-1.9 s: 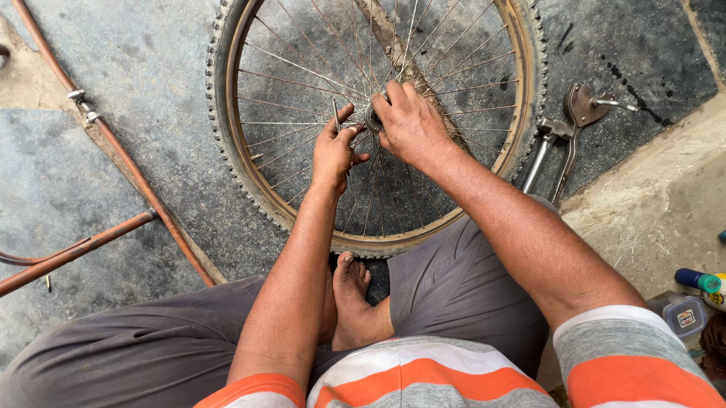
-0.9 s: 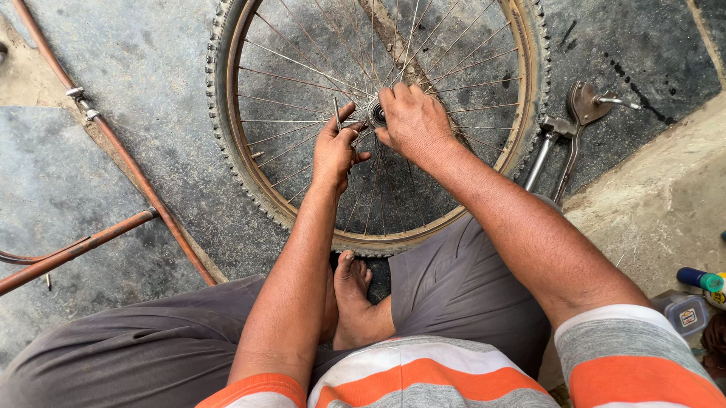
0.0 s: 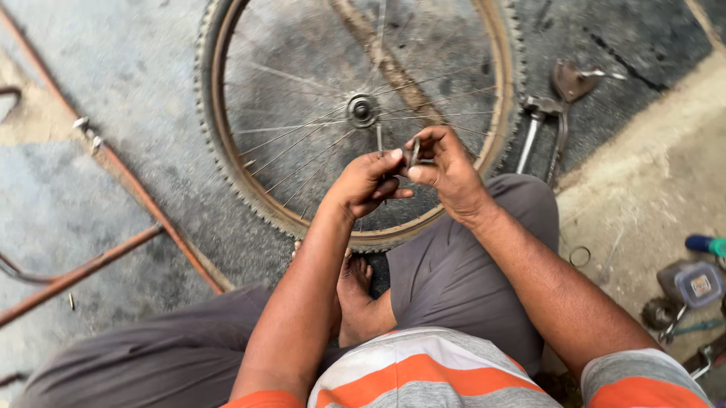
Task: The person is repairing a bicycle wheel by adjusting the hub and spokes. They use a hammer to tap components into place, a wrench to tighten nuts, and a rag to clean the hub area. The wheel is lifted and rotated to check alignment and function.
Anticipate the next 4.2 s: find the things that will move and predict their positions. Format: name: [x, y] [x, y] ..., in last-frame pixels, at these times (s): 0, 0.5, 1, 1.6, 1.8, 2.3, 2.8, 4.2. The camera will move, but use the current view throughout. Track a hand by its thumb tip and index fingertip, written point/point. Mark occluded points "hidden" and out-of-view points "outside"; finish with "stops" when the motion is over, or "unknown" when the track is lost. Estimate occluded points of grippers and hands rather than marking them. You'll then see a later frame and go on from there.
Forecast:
thin metal punch: [380, 143] [386, 146] [371, 143] [309, 156] [311, 147] [319, 146] [321, 148] [328, 150]
dark metal lock ring: [413, 153] [419, 174] [401, 167] [341, 177] [340, 158] [340, 158] [342, 160] [369, 107]
thin silver washer ring: [580, 256] [581, 258] [582, 259] [488, 131] [409, 127] [363, 101] [365, 104] hidden
left hand: [398, 151]/[409, 164] [405, 167]/[404, 171] [394, 165]/[391, 166] [340, 172]/[340, 176] [338, 156]/[338, 160] [344, 156]/[344, 161] [345, 157]/[345, 162] [347, 154]/[356, 157]
right hand: [413, 172]/[420, 137] [551, 224]/[563, 212] [567, 256]/[582, 248] [489, 141]/[490, 119] [422, 122]/[421, 109] [382, 102]/[383, 101] [384, 99]/[385, 96] [370, 129]/[379, 94]

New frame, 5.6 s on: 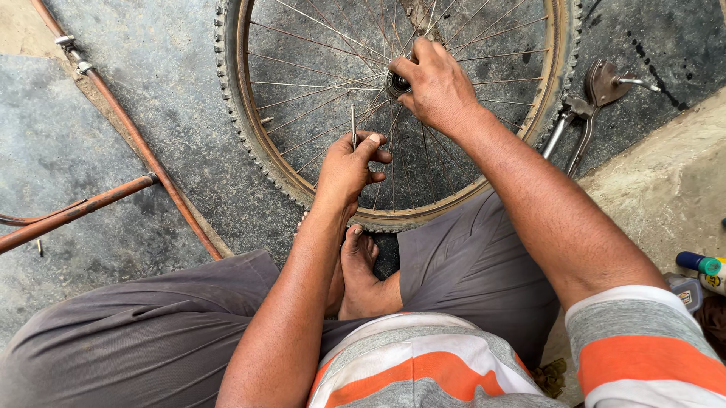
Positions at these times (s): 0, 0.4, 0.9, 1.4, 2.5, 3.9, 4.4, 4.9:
right hand: [402, 100]/[397, 66] [391, 95]/[412, 65] [394, 101]/[409, 60] [404, 91]/[396, 65] [405, 98]/[388, 62] [399, 99]/[410, 52] [398, 95]/[407, 60] [400, 92]/[396, 68]

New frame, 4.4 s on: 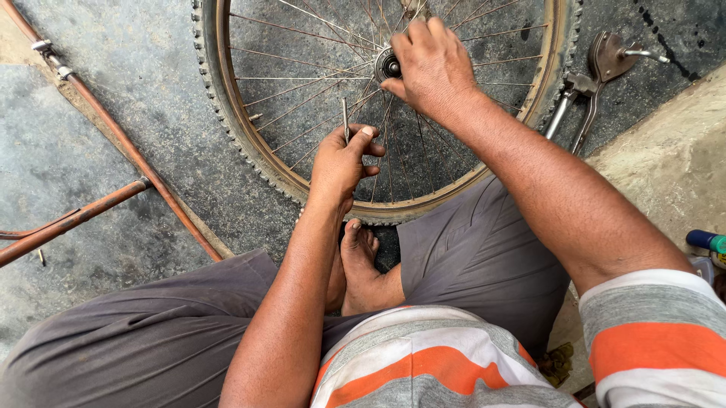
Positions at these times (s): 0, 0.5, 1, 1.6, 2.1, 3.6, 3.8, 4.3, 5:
thin metal punch: [346, 120] [344, 120] [345, 122] [346, 119] [344, 123] [364, 68] [351, 69] [382, 103] [571, 270]
small olive-yellow rag: [557, 363] [557, 363] [557, 363] [557, 363] [557, 363] hidden hidden hidden [570, 379]
left hand: [368, 127]/[375, 132] [368, 129]/[376, 134] [367, 130]/[374, 134] [367, 129]/[374, 135] [367, 131]/[373, 137] [396, 103]/[352, 72] [387, 104]/[358, 82] [412, 129]/[395, 106] [566, 322]/[576, 282]
right hand: [394, 84]/[401, 47] [396, 80]/[391, 56] [391, 84]/[395, 52] [391, 81]/[382, 67] [389, 86]/[397, 60] [404, 63]/[413, 72] [410, 68]/[409, 56] [494, 119]/[516, 88] [553, 376]/[567, 364]

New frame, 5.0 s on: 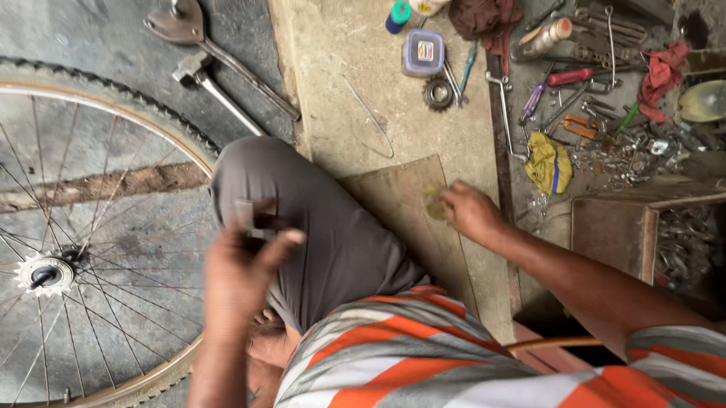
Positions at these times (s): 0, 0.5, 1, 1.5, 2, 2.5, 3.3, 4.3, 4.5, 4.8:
steel hammer: [218, 93] [218, 93] [218, 93] [218, 93] [218, 93] [229, 82] [29, 213] outside outside outside
thin metal punch: [245, 218] [301, 216] [307, 216] [246, 235] [108, 254] outside [18, 239] outside outside [3, 331]
small olive-yellow rag: [437, 203] [367, 209] [343, 202] [409, 184] hidden hidden hidden hidden hidden hidden
left hand: [298, 238]/[275, 206] [327, 224]/[334, 219] [336, 223]/[338, 216] [271, 229]/[274, 225] outside outside [21, 254]/[23, 252] outside [1, 303]/[12, 303] outside
right hand: [441, 208]/[437, 189] [361, 215]/[367, 193] [351, 210]/[348, 201] [399, 201]/[403, 177] [246, 121]/[249, 101] [233, 95]/[236, 80] [55, 237]/[36, 212] outside outside outside

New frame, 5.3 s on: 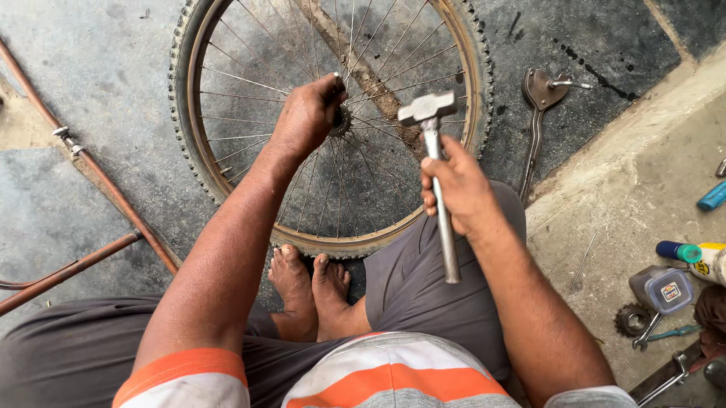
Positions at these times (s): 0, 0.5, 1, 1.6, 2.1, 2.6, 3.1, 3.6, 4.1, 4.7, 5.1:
steel hammer: [433, 147] [407, 118] [410, 98] [408, 85] [417, 44] [395, 57] [401, 27] outside [540, 105] [547, 159] [501, 139]
thin metal punch: [337, 82] [359, 97] [361, 85] [362, 87] [351, 89] [356, 83] [349, 78] [347, 82] [316, 112] [325, 131] [325, 178]
left hand: [344, 92]/[339, 96] [357, 104]/[352, 98] [350, 100]/[351, 96] [352, 103]/[353, 98] [354, 101]/[346, 98] [354, 100]/[346, 98] [352, 99]/[346, 98] [351, 103]/[344, 100] [330, 119]/[330, 117] [341, 142]/[335, 148] [335, 164]/[336, 168]
right hand: [423, 161]/[421, 144] [399, 143]/[413, 113] [406, 122]/[414, 105] [416, 104]/[424, 98] [416, 72]/[421, 64] [408, 69]/[421, 57] [407, 51]/[421, 46] [402, 23]/[417, 7] [524, 114]/[529, 110] [537, 167]/[550, 169] [373, 137]/[383, 107]

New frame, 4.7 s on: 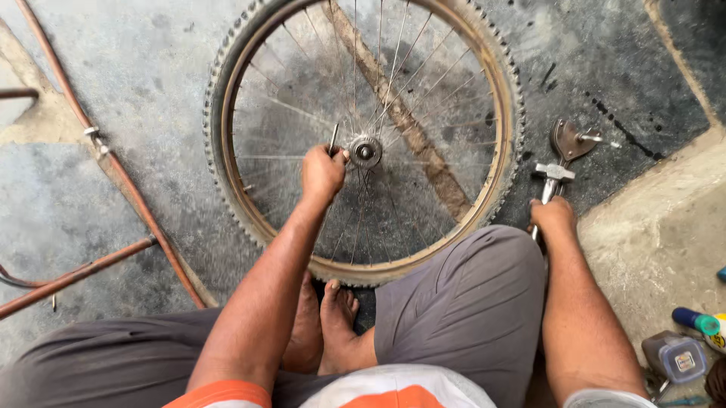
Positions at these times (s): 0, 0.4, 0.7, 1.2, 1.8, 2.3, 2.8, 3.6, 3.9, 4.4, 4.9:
steel hammer: [549, 193] [509, 171] [509, 171] [509, 171] [509, 171] [509, 171] [509, 171] [509, 171] [518, 162] [525, 137] [347, 26]
thin metal punch: [334, 138] [327, 185] [279, 166] [300, 163] [308, 164] [311, 158] [305, 162] [311, 77] [323, 74] [343, 82] [342, 80]
dark metal lock ring: [365, 151] [365, 151] [332, 139] [335, 134] [340, 128] [342, 124] [346, 131] [341, 117] stops
left hand: [348, 152]/[342, 156] [339, 173]/[340, 176] [295, 160]/[299, 164] [315, 160]/[317, 164] [323, 164]/[325, 169] [318, 165]/[328, 171] [316, 164]/[326, 170] [326, 84]/[332, 85] [335, 87]/[337, 90] [347, 97]/[337, 99] [343, 94]/[334, 99]
right hand: [537, 199]/[550, 202] [383, 153]/[397, 124] [357, 142]/[345, 110] [361, 140]/[344, 113] [359, 147]/[364, 109] [356, 148]/[362, 111] [357, 154]/[360, 114] [518, 143]/[533, 146] [513, 176]/[542, 173] [520, 153]/[525, 155] [391, 77]/[406, 74]

